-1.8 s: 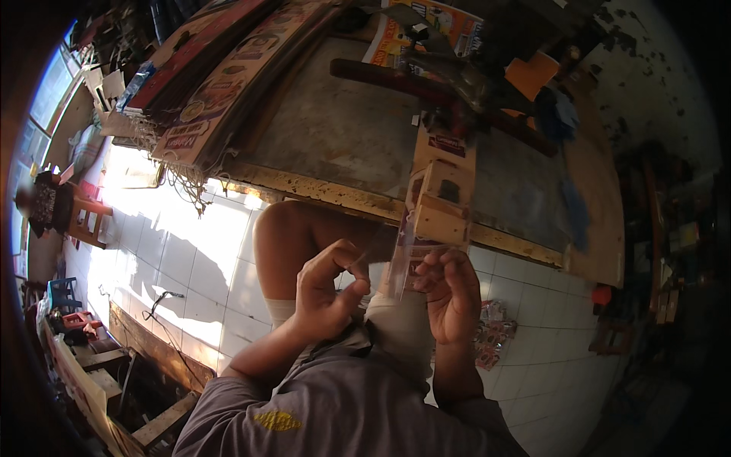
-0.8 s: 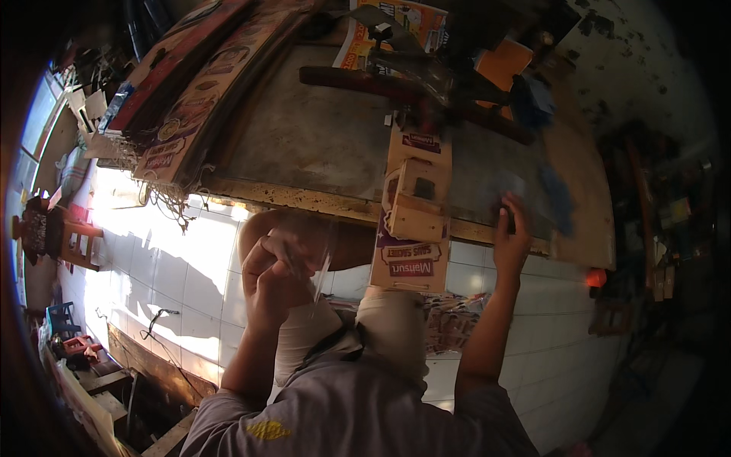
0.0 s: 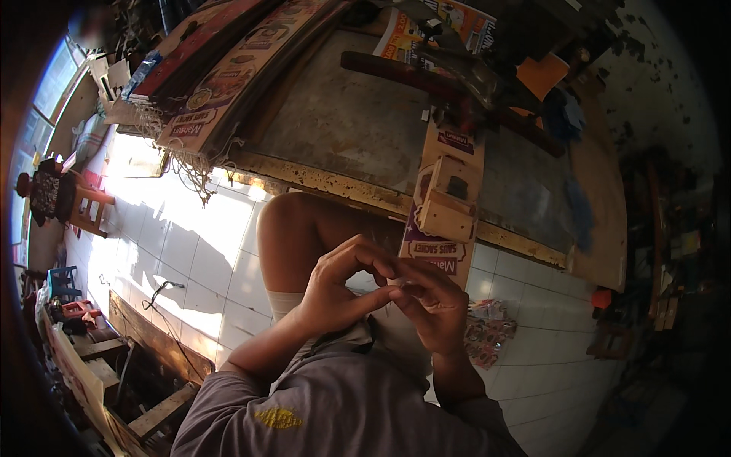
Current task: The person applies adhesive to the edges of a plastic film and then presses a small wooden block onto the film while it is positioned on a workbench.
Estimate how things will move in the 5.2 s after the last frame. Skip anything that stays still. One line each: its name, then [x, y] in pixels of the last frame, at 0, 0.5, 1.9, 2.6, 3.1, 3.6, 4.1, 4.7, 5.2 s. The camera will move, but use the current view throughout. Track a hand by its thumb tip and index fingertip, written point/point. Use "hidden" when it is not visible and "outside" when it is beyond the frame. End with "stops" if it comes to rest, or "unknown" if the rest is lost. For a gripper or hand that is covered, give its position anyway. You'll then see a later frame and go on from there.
clear plastic film: [377, 278] [386, 250] [318, 231] [329, 241] [330, 239] [366, 260] [384, 232] hidden hidden
left hand: [398, 291]/[385, 274] [391, 281]/[384, 271] [267, 216]/[279, 217] [275, 226]/[283, 230] [277, 222]/[287, 226] [310, 248]/[314, 252] [354, 243]/[356, 230] [353, 221]/[340, 178] [347, 221]/[340, 171]
right hand: [396, 298]/[400, 261] [411, 286]/[410, 265] [521, 213]/[523, 202] [517, 439]/[580, 400] [558, 445]/[604, 426] [426, 363]/[462, 309] [528, 260]/[528, 238] [544, 216]/[553, 208] [535, 216]/[546, 208]

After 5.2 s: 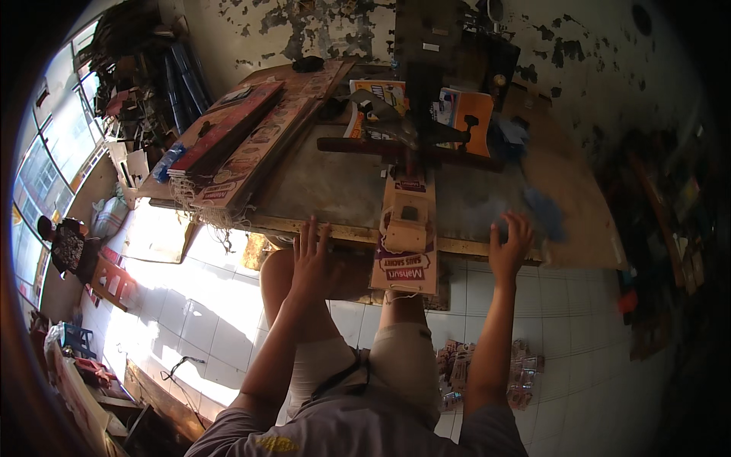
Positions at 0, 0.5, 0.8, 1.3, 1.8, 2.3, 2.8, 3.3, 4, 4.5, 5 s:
small wooden block: [408, 223] [408, 223] [408, 223] [408, 223] [408, 223] [408, 223] [410, 221] [441, 232] [409, 199] [411, 190] [410, 191]
left hand: [339, 265]/[327, 224] [346, 264]/[328, 224] [349, 265]/[329, 226] [344, 269]/[332, 225] [347, 267]/[333, 226] [375, 263]/[374, 236] [382, 264]/[383, 241] [390, 258]/[400, 230] stops
right hand: [497, 227]/[504, 217] [495, 227]/[502, 219] [496, 229]/[503, 220] [500, 227]/[504, 218] [501, 225]/[506, 218] [484, 231]/[491, 221] [409, 254]/[411, 228] [433, 272]/[442, 245] [409, 230]/[410, 208] [411, 214]/[411, 195] [411, 208]/[411, 190]

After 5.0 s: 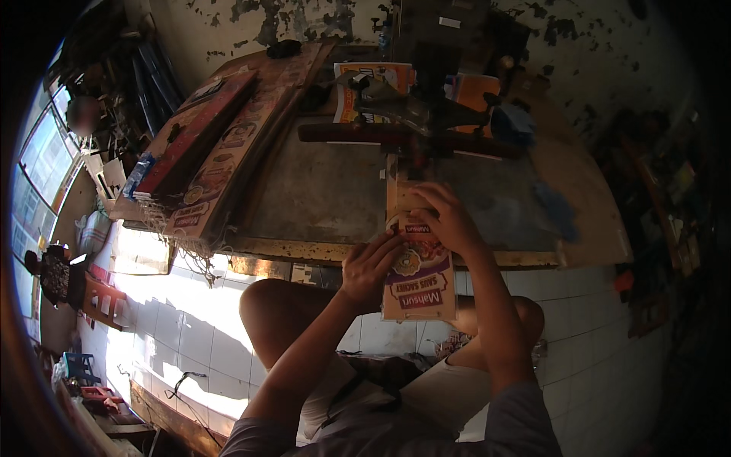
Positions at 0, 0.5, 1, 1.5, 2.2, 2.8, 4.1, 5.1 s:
left hand: [397, 267]/[403, 246] [395, 266]/[402, 245] [396, 268]/[403, 244] [392, 265]/[401, 246] [391, 265]/[400, 245] [400, 271]/[405, 244] [397, 264]/[405, 243] [386, 287]/[390, 249]
right hand: [417, 213]/[415, 192] [420, 210]/[419, 192] [421, 207]/[421, 190] [454, 196]/[452, 185] [441, 196]/[439, 183] [426, 206]/[425, 187] [425, 203]/[424, 184] [428, 205]/[431, 188]

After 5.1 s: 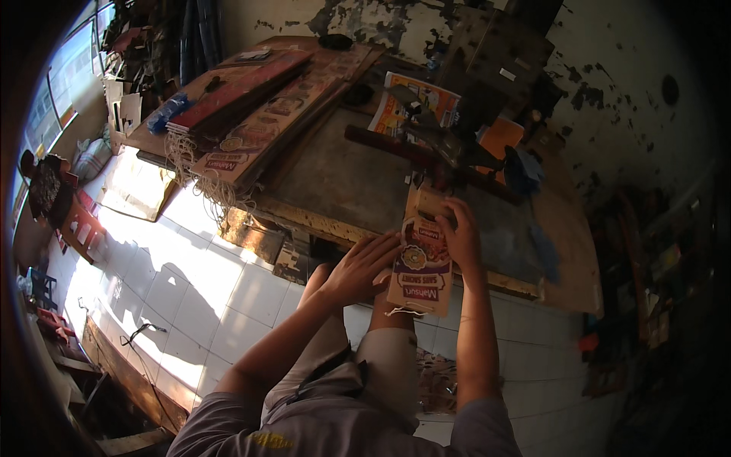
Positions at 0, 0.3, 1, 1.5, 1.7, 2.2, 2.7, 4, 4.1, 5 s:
small wooden block: [432, 202] [433, 239] [505, 247] stops
left hand: [386, 280]/[400, 246] [338, 268]/[337, 235] [333, 261]/[327, 234] [261, 412]/[351, 430] [272, 421]/[358, 436] [315, 260]/[309, 223] [312, 246]/[303, 223] [355, 292]/[355, 265] [366, 277]/[376, 251] [397, 281]/[396, 262]
right hand: [439, 218]/[446, 204] [444, 263]/[451, 250] [469, 282]/[484, 265] [467, 288]/[481, 274] [467, 290]/[481, 275] [464, 287]/[479, 274] [459, 292]/[475, 282] [471, 304]/[476, 281] [466, 298]/[462, 271] [462, 292]/[441, 271]

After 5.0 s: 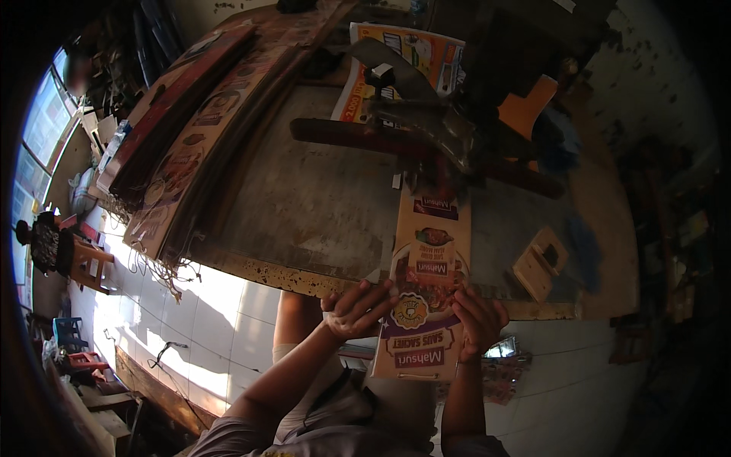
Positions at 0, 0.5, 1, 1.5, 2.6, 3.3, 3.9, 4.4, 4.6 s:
printed Mahsuri cardboard strip: [427, 278] [426, 278] [428, 276] [429, 272] [425, 242] [434, 241] [438, 230] [433, 223] [436, 215]
left hand: [396, 317]/[393, 294] [397, 315]/[394, 299] [398, 308]/[393, 284] [384, 305]/[395, 279] [394, 104]/[389, 90] [418, 93]/[421, 92] [433, 89]/[437, 82] [435, 82]/[442, 79] [437, 87]/[446, 83]
right hand: [478, 344]/[453, 304] [475, 353]/[453, 305] [481, 338]/[458, 297] [475, 318]/[460, 293] [407, 369]/[422, 322] [412, 369]/[432, 322] [416, 353]/[438, 305] [419, 342]/[439, 294] [420, 333]/[441, 285]

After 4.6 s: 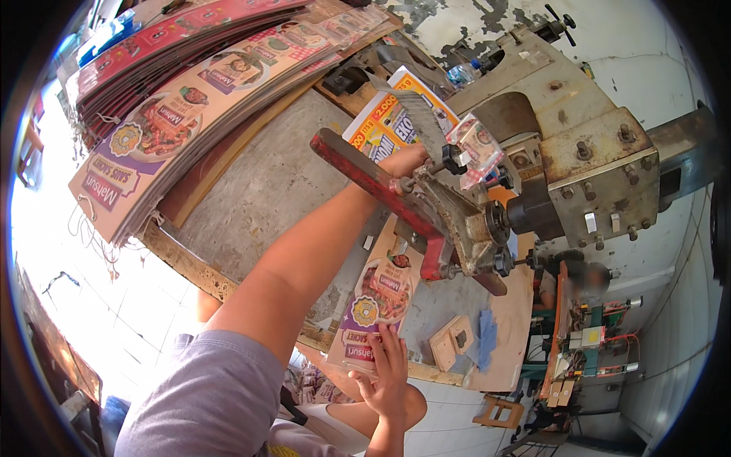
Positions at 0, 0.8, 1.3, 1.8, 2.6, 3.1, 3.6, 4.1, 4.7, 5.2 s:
printed Mahsuri cardboard strip: [388, 278] [389, 250] [386, 255] [397, 274] [395, 283] [389, 283] [390, 286] [394, 288] [388, 283] [388, 283]
left hand: [436, 164]/[443, 162] [415, 154]/[416, 152] [393, 171]/[395, 157] [338, 277]/[341, 233] [343, 326]/[357, 278] [339, 330]/[357, 280] [340, 331]/[357, 281] [343, 332]/[361, 277] [340, 325]/[362, 275] [339, 324]/[362, 272]
right hand: [347, 372]/[372, 335] [352, 358]/[377, 317] [352, 350]/[377, 312] [354, 344]/[380, 311] [354, 347]/[382, 312] [352, 350]/[379, 313] [352, 354]/[380, 315] [361, 355]/[387, 315] [379, 325]/[406, 296] [380, 325]/[409, 296]

